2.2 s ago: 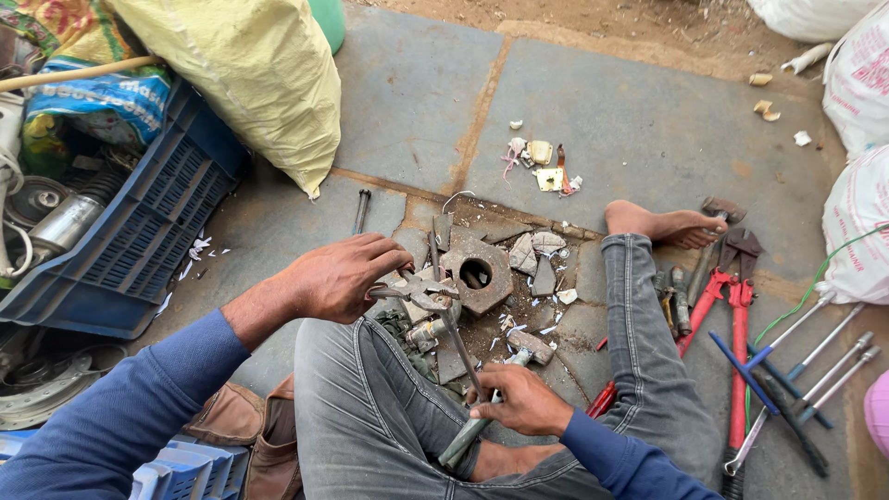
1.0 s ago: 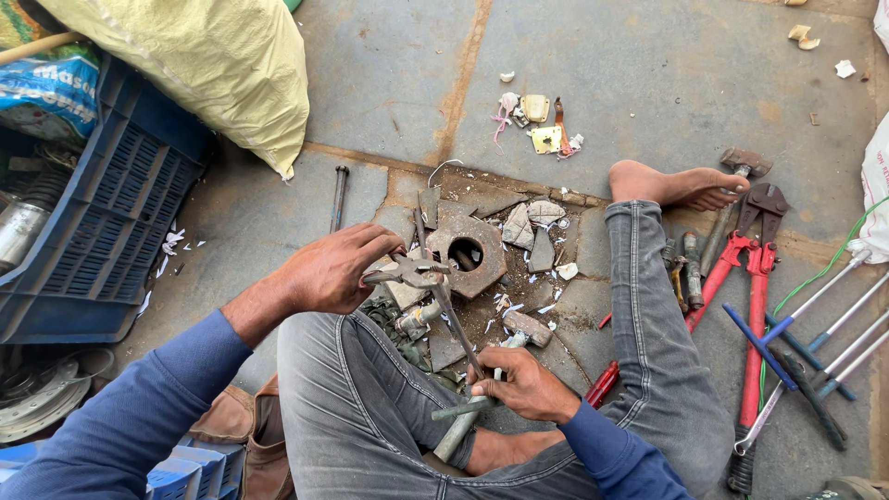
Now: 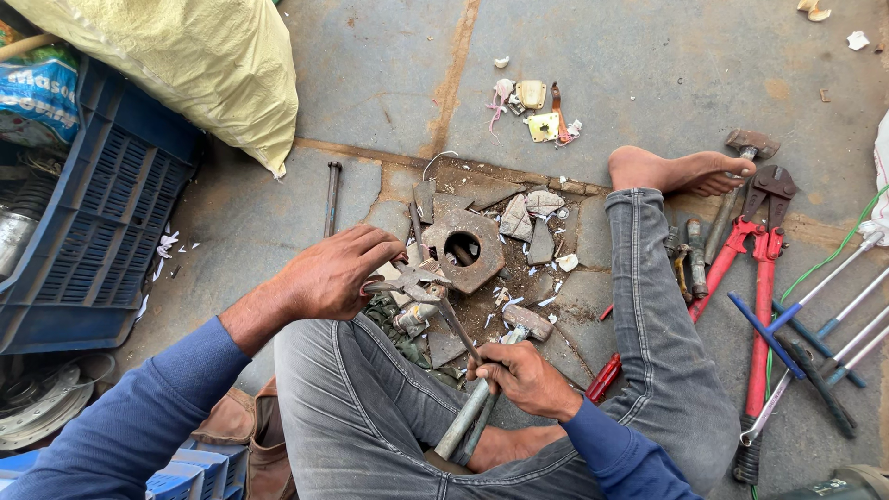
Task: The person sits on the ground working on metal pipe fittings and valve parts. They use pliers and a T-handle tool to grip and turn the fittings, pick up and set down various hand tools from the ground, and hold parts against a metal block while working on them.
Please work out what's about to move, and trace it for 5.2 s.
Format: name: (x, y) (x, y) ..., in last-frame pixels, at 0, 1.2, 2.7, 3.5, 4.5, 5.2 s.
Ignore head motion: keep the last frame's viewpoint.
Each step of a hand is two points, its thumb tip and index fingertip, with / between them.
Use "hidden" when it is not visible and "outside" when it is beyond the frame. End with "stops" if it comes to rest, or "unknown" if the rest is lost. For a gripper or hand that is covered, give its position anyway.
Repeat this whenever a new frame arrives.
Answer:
red-handled pliers: (407, 281) (403, 277) (391, 257) (387, 282) (373, 282) (358, 273)
green T-handle socket wrench: (469, 347) (472, 344) (468, 310) (461, 389) (448, 368) (468, 340)
small brass valve part: (438, 282) (436, 277) (427, 242) (416, 266) (397, 263) (389, 247)
left hand: (365, 295)/(402, 251) (362, 298)/(398, 254) (372, 294)/(374, 248) (369, 331)/(397, 282) (367, 332)/(383, 299) (357, 329)/(347, 280)
right hand: (474, 368)/(469, 370) (468, 370)/(480, 359) (469, 323)/(464, 333) (489, 402)/(430, 408) (492, 441)/(459, 418) (487, 414)/(502, 368)

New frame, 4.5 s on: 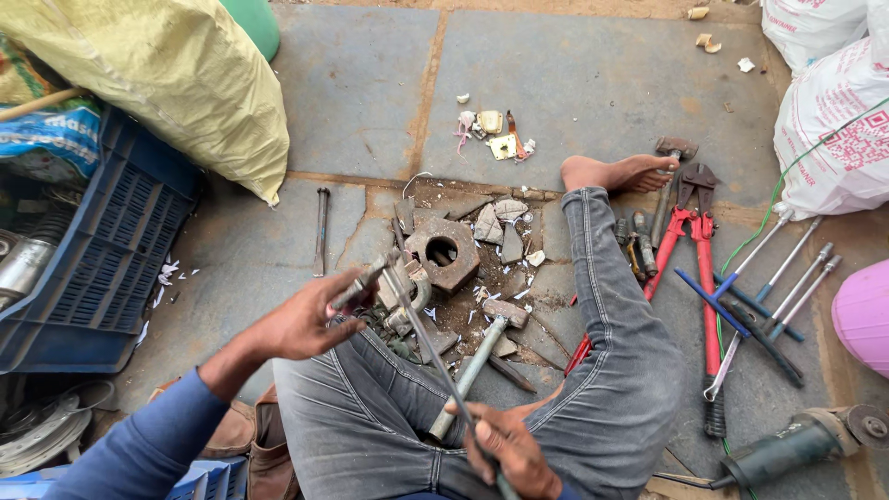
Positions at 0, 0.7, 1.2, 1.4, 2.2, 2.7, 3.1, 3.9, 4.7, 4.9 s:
red-handled pliers: (364, 282) (349, 280) (355, 289) (361, 303) (338, 293) (336, 293) (328, 290) (327, 296) (327, 297) (334, 299)
green T-handle socket wrench: (438, 364) (454, 331) (463, 315) (482, 311) (473, 319) (474, 313) (469, 320) (476, 336) (478, 331) (480, 338)
small brass valve part: (385, 264) (377, 255) (365, 256) (371, 268) (353, 261) (353, 264) (343, 261) (345, 271) (347, 265) (356, 269)
left hand: (361, 328)/(373, 298) (351, 330)/(339, 288) (369, 340)/(367, 317) (378, 348)/(373, 318) (358, 336)/(351, 306) (354, 336)/(345, 305) (346, 334)/(338, 302) (344, 336)/(336, 285) (337, 343)/(334, 315) (344, 347)/(339, 320)
right hand: (484, 427)/(451, 412) (477, 398)/(487, 354) (533, 361)/(577, 322) (558, 349)/(615, 307) (573, 379)/(578, 356) (620, 387)/(604, 347) (578, 392)/(600, 357) (639, 423)/(620, 350) (595, 380)/(628, 363) (585, 416)/(573, 379)

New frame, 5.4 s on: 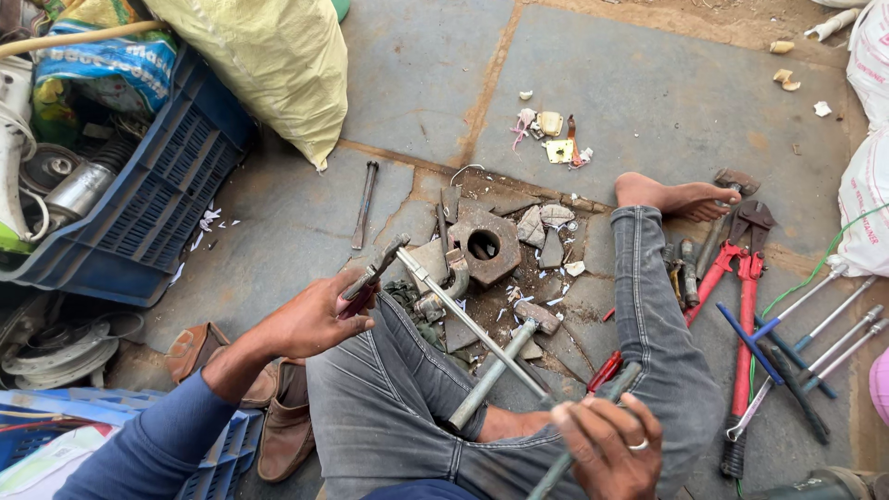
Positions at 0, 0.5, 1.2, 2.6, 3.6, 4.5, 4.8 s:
red-handled pliers: (372, 275) (374, 272) (376, 290) (386, 283) (411, 277) (427, 274) (423, 273)
green T-handle socket wrench: (489, 343) (496, 338) (497, 339) (473, 363) (476, 335) (487, 327) (493, 318)
small brass valve part: (397, 249) (400, 248) (400, 261) (416, 267) (446, 273) (461, 266) (459, 266)
left hand: (373, 325)/(370, 298) (376, 321)/(374, 288) (378, 338)/(373, 312) (378, 331)/(382, 285) (382, 307)/(390, 264) (400, 306)/(405, 261) (400, 304)/(403, 257)
right hand: (570, 431)/(572, 410) (617, 467)/(590, 398) (587, 418)/(589, 380) (516, 479)/(500, 406) (491, 378)/(489, 370) (489, 364)/(499, 350) (493, 350)/(507, 345)

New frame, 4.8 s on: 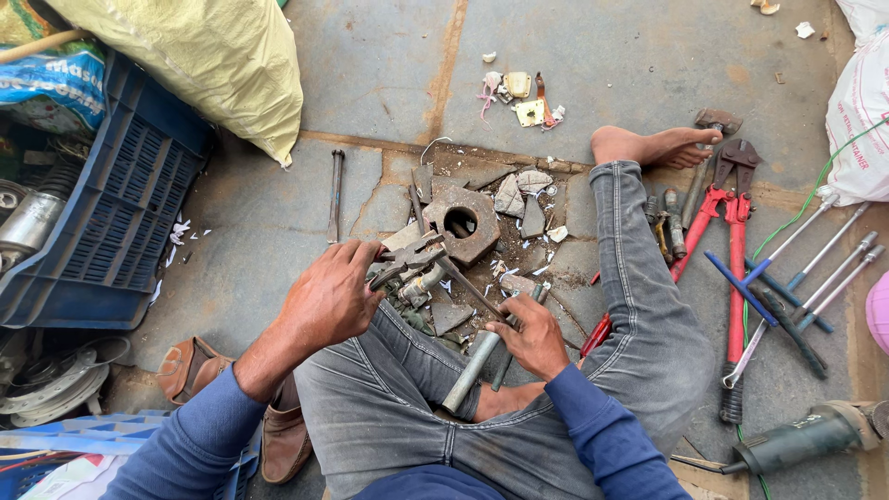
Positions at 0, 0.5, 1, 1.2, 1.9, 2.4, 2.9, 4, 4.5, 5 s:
red-handled pliers: (400, 261) (370, 236) (384, 255) (389, 257) (427, 285) (442, 304) stops
green T-handle socket wrench: (479, 296) (492, 282) (529, 287) (536, 287) (508, 273) stops
small brass valve part: (436, 249) (400, 212) (408, 215) (415, 222) (460, 270) (475, 295) stops
left hand: (380, 295)/(377, 247) (369, 282)/(354, 233) (397, 307)/(392, 275) (398, 311)/(387, 267) (426, 329)/(412, 281) (428, 343)/(423, 298) stops
right hand: (485, 327)/(499, 319) (498, 319)/(514, 318) (534, 318)/(540, 306) (545, 319)/(550, 312) (504, 287)/(504, 286) (474, 302)/(473, 299) (474, 301)/(467, 295) (479, 299)/(469, 295) (472, 305)/(472, 299) (469, 306)/(468, 301)

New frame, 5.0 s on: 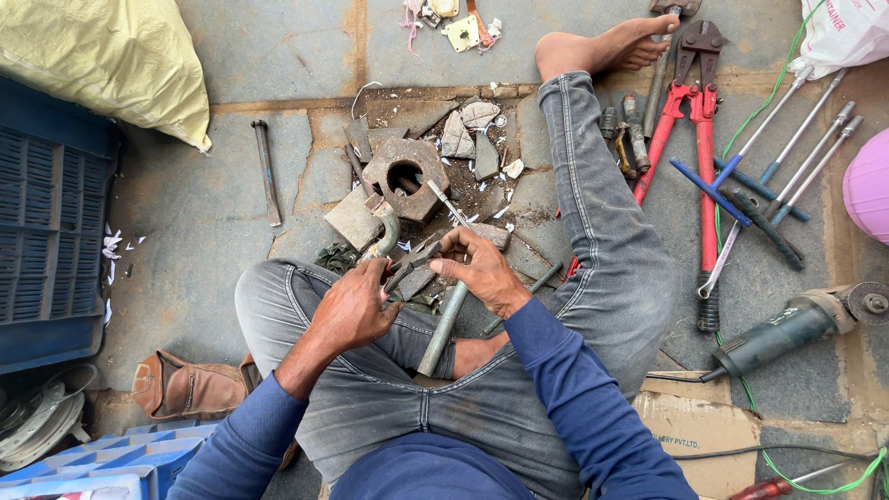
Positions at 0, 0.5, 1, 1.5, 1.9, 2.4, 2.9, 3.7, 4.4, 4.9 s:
small brass valve part: (438, 250) (435, 252) (453, 245) stops
left hand: (398, 308)/(384, 262) (397, 307)/(385, 262) (413, 301)/(399, 261) stops
right hand: (433, 264)/(434, 259) (440, 254)/(432, 254) (459, 243)/(446, 249) (459, 244)/(452, 246) (455, 246)/(448, 246) (458, 245)/(447, 247) (454, 249)/(445, 249) (452, 250)/(447, 246) (455, 242)/(440, 252) (459, 241)/(446, 253)

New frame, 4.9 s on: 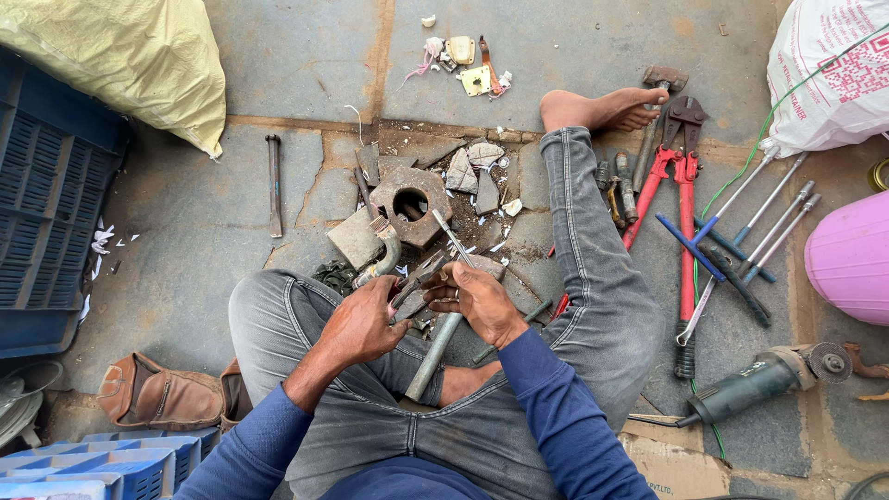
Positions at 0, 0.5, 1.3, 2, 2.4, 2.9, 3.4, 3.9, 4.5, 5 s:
red-handled pliers: (411, 283) (414, 283) (414, 282) (412, 285) (412, 286) (407, 282) (409, 282) (401, 271) (411, 275) (348, 279)
small brass valve part: (443, 271) (441, 274) (441, 273) (444, 271) (441, 274) (440, 272) (444, 269) (465, 275) (545, 314) (737, 468)
left hand: (407, 325)/(393, 281) (406, 326)/(392, 282) (408, 326)/(394, 282) (409, 325)/(394, 281) (410, 325)/(395, 282) (406, 323)/(392, 281) (408, 322)/(393, 280) (410, 319)/(389, 278) (421, 328)/(408, 286) (371, 315)/(374, 281)
right hand: (454, 270)/(440, 280) (445, 278)/(438, 279) (446, 277)/(446, 273) (456, 269)/(441, 277) (437, 281)/(442, 273) (442, 280)/(439, 276) (454, 271)/(447, 269) (467, 287)/(479, 277) (556, 322)/(552, 315) (719, 448)/(729, 445)

